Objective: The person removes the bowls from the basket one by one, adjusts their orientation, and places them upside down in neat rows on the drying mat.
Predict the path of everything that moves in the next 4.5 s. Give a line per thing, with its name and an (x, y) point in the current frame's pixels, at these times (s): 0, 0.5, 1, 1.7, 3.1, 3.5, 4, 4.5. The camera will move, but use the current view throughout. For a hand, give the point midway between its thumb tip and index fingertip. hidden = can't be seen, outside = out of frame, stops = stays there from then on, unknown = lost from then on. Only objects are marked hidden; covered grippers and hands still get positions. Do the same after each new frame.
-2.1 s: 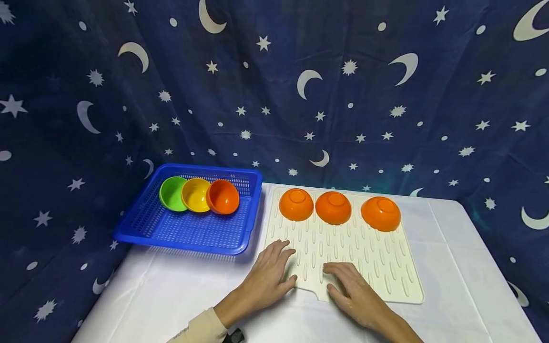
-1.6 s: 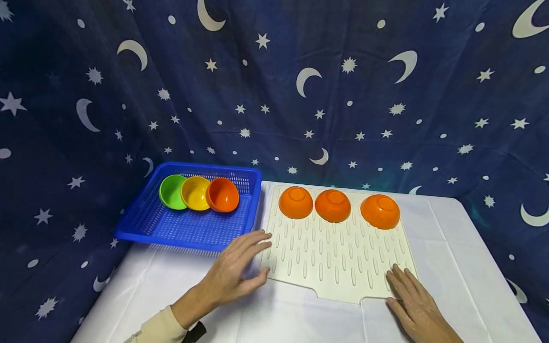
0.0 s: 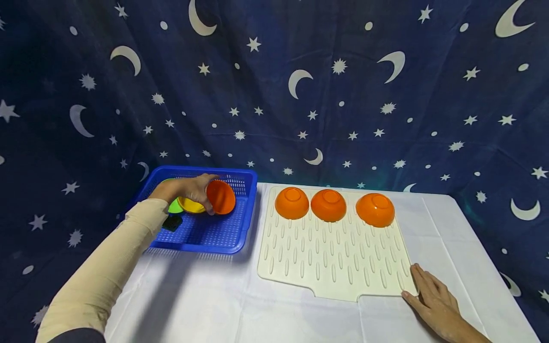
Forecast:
orange plastic bowl: (220, 197) (223, 198) (227, 200) (224, 195) (247, 196) (254, 199) (282, 213) (328, 240)
left hand: (217, 195) (220, 198) (224, 199) (222, 196) (248, 197) (255, 200) (283, 213) (325, 241)
right hand: (412, 280) (412, 279) (411, 280) (411, 280) (411, 279) (410, 279) (412, 277) (379, 269)

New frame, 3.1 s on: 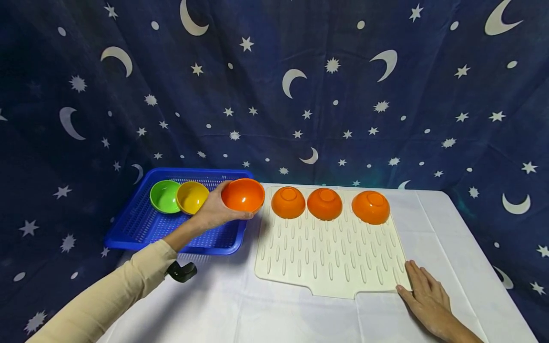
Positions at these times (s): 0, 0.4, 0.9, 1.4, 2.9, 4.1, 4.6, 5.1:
orange plastic bowl: (243, 196) (250, 200) (278, 213) (324, 239) (385, 233) (382, 247) stops
left hand: (244, 197) (251, 201) (279, 213) (321, 239) (375, 255) (387, 289) (386, 282) (370, 280)
right hand: (406, 275) (406, 275) (407, 274) (375, 267) (412, 247) (404, 262) (404, 263) (409, 273)

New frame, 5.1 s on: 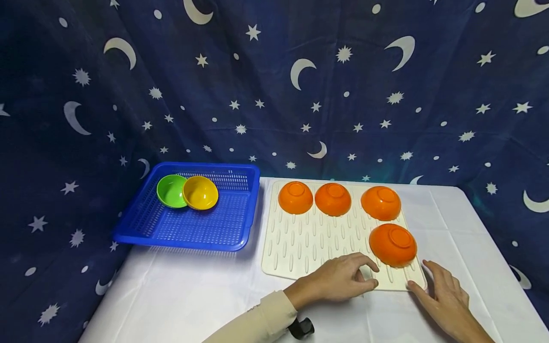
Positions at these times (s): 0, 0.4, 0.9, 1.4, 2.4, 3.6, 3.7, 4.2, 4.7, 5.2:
left hand: (381, 281) (356, 263) (327, 255) (311, 245) (270, 200) (215, 179) (209, 184) (199, 192) stops

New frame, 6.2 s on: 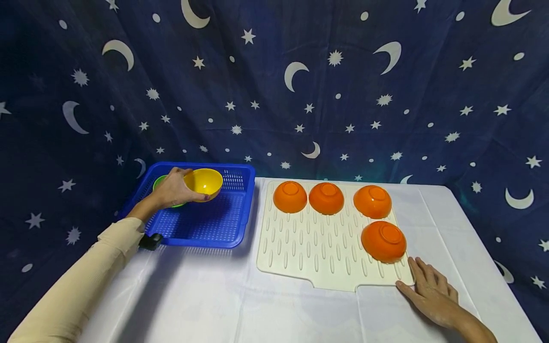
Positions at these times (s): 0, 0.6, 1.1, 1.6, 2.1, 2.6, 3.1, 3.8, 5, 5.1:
yellow plastic bowl: (204, 184) (215, 190) (239, 202) (258, 211) (278, 223) (303, 252) (314, 256) (330, 226) (330, 237) (330, 237)
left hand: (198, 184) (213, 191) (239, 202) (257, 211) (277, 224) (301, 252) (311, 254) (322, 235) (325, 272) (326, 273)
right hand: (409, 272) (410, 271) (411, 271) (417, 264) (388, 251) (327, 265) (335, 260) (351, 240) (345, 251) (345, 252)

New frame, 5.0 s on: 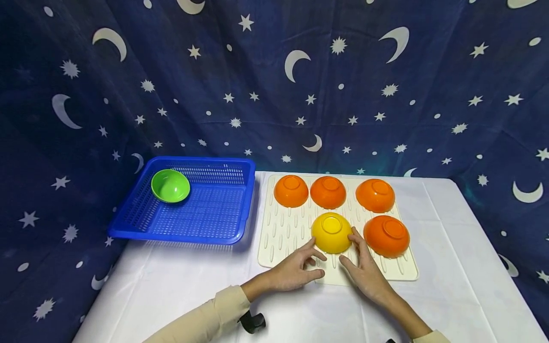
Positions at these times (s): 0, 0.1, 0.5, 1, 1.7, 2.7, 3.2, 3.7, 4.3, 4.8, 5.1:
left hand: (327, 268) (328, 270) (331, 271) (329, 270) (296, 278) (229, 212) (206, 183) (185, 160) (177, 179) (170, 189) (167, 190)
right hand: (347, 248) (347, 248) (347, 249) (349, 251) (367, 278) (402, 284) (409, 284) (417, 271) (412, 270) stops

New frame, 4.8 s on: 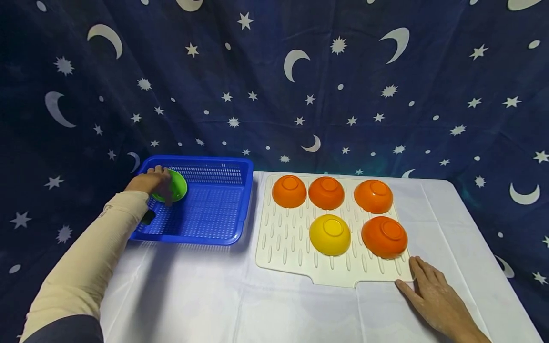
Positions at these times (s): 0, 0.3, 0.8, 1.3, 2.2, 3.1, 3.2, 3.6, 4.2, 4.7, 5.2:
green plastic bowl: (172, 186) (173, 187) (174, 188) (177, 184) (188, 190) (219, 217) (228, 225) (261, 259) (277, 270) (287, 236) (285, 223)
left hand: (167, 189) (163, 190) (165, 191) (171, 186) (187, 192) (217, 218) (225, 224) (261, 259) (278, 271) (279, 251) (277, 240)
right hand: (410, 273) (409, 272) (409, 272) (410, 272) (411, 273) (397, 262) (385, 263) (326, 273) (300, 282) (302, 262) (297, 251)

